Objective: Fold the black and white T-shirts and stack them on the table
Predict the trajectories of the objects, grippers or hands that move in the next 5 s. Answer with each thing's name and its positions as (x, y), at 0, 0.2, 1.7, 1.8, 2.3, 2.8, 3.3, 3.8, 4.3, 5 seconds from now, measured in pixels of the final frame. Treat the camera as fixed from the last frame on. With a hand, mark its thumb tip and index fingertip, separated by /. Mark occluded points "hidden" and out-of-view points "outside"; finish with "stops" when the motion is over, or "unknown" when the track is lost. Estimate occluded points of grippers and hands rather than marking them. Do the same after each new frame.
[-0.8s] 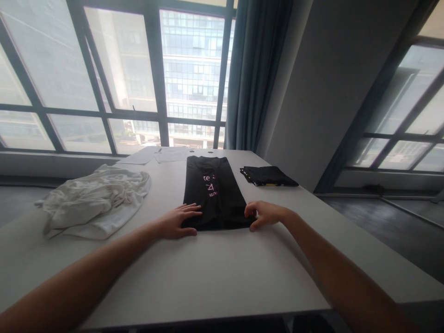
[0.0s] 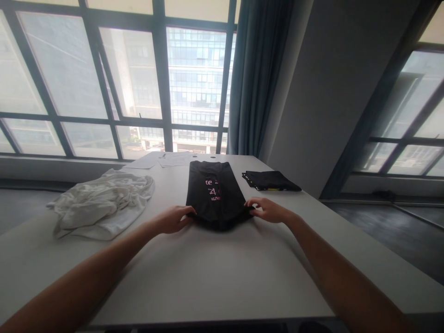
left hand: (190, 218)/(196, 215) (191, 208)/(192, 207) (191, 166)/(187, 164) (190, 175)/(186, 174) (192, 195)/(186, 194) (190, 203)/(190, 198) (190, 210)/(190, 203) (187, 219)/(186, 211) (189, 206)/(186, 201) (187, 199)/(187, 187)
right hand: (249, 212)/(248, 210) (249, 193)/(250, 197) (238, 162)/(240, 162) (234, 175)/(238, 172) (234, 196)/(239, 192) (242, 200)/(241, 192) (241, 205)/(242, 197) (243, 214)/(243, 208) (238, 203)/(241, 194) (240, 196)/(238, 187)

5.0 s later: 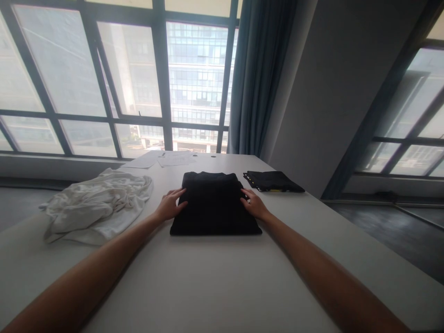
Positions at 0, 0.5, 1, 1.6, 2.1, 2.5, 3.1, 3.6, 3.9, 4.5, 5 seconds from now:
left hand: (186, 202)/(186, 189) (211, 222)/(216, 211) (206, 220)/(205, 206) (190, 206)/(186, 196) (186, 213)/(193, 208) (170, 237)/(184, 220) (188, 207)/(184, 208) (179, 179)/(179, 182) (186, 186)/(183, 188) (192, 202)/(189, 187) (208, 221)/(209, 207)
right hand: (241, 199)/(239, 189) (221, 210)/(219, 198) (220, 215)/(221, 203) (236, 206)/(238, 198) (241, 208)/(234, 204) (260, 223)/(244, 215) (249, 205)/(247, 205) (254, 181)/(251, 182) (244, 187)/(242, 185) (237, 194)/(236, 189) (239, 195)/(236, 191)

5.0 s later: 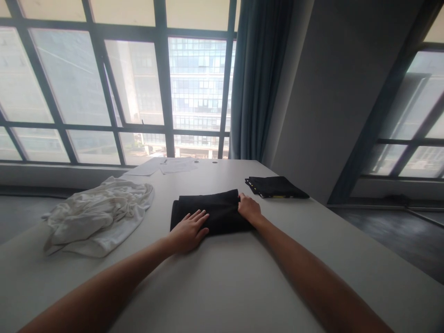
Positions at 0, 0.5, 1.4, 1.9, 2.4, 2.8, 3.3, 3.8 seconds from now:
black T-shirt with pink print: (213, 212) (211, 212) (211, 211) (213, 215) (214, 215) (247, 213) (294, 211) (297, 214)
left hand: (209, 230)/(210, 215) (204, 221)/(202, 210) (212, 234)/(211, 215) (200, 245)/(201, 214) (197, 241)/(194, 211) (201, 231)/(199, 212) unknown
right hand: (241, 202)/(238, 197) (212, 216)/(212, 207) (213, 213)/(212, 202) (229, 206)/(237, 200) (232, 211)/(236, 208) (269, 204)/(271, 195) (313, 201)/(321, 193) (316, 194)/(322, 188)

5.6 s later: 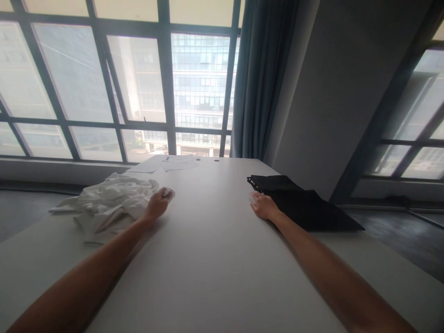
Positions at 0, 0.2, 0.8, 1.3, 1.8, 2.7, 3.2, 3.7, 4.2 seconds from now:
white T-shirt: (125, 199) (143, 200) (201, 184) (214, 182) (199, 180) (208, 189) (214, 185) (208, 189) (203, 184)
left hand: (172, 192)/(173, 195) (200, 185)/(201, 188) (193, 148)/(195, 150) (177, 136)/(180, 143) (175, 138)/(171, 132) (200, 159)/(201, 164) unknown
right hand: (251, 204)/(249, 194) (227, 210)/(225, 191) (225, 153)/(224, 154) (222, 161)/(223, 160) (228, 172)/(231, 177) (211, 189)/(215, 184) (223, 157)/(221, 160) (207, 173)/(214, 162) (217, 199)/(219, 196)

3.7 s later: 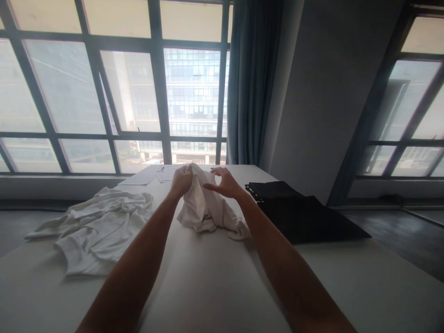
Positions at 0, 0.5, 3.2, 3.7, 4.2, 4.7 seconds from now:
white T-shirt: (207, 205) (201, 200) (216, 170) (214, 187) (210, 194) (209, 198)
left hand: (193, 166)/(194, 174) (185, 158)/(183, 162) (180, 151)/(161, 128) (164, 135)/(156, 130) unknown
right hand: (205, 185)/(211, 172) (217, 212)/(218, 208) (259, 148)/(266, 132) (270, 143)/(271, 142) unknown

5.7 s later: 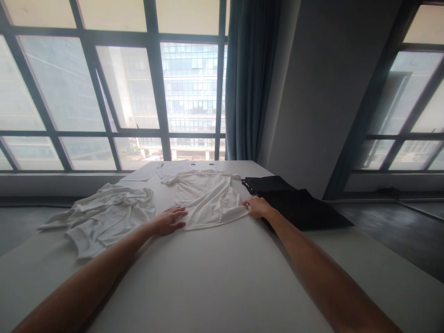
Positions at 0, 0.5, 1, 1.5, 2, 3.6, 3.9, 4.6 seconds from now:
white T-shirt: (207, 197) (207, 196) (208, 200) (206, 203) (206, 209) (205, 217) (210, 217) (213, 220)
left hand: (185, 225)/(188, 213) (176, 219)/(179, 219) unknown
right hand: (251, 212)/(243, 208) (257, 206)/(256, 206) (250, 214)/(248, 211) (261, 220)/(259, 220) (246, 215)/(242, 209) (235, 196)/(235, 199) stops

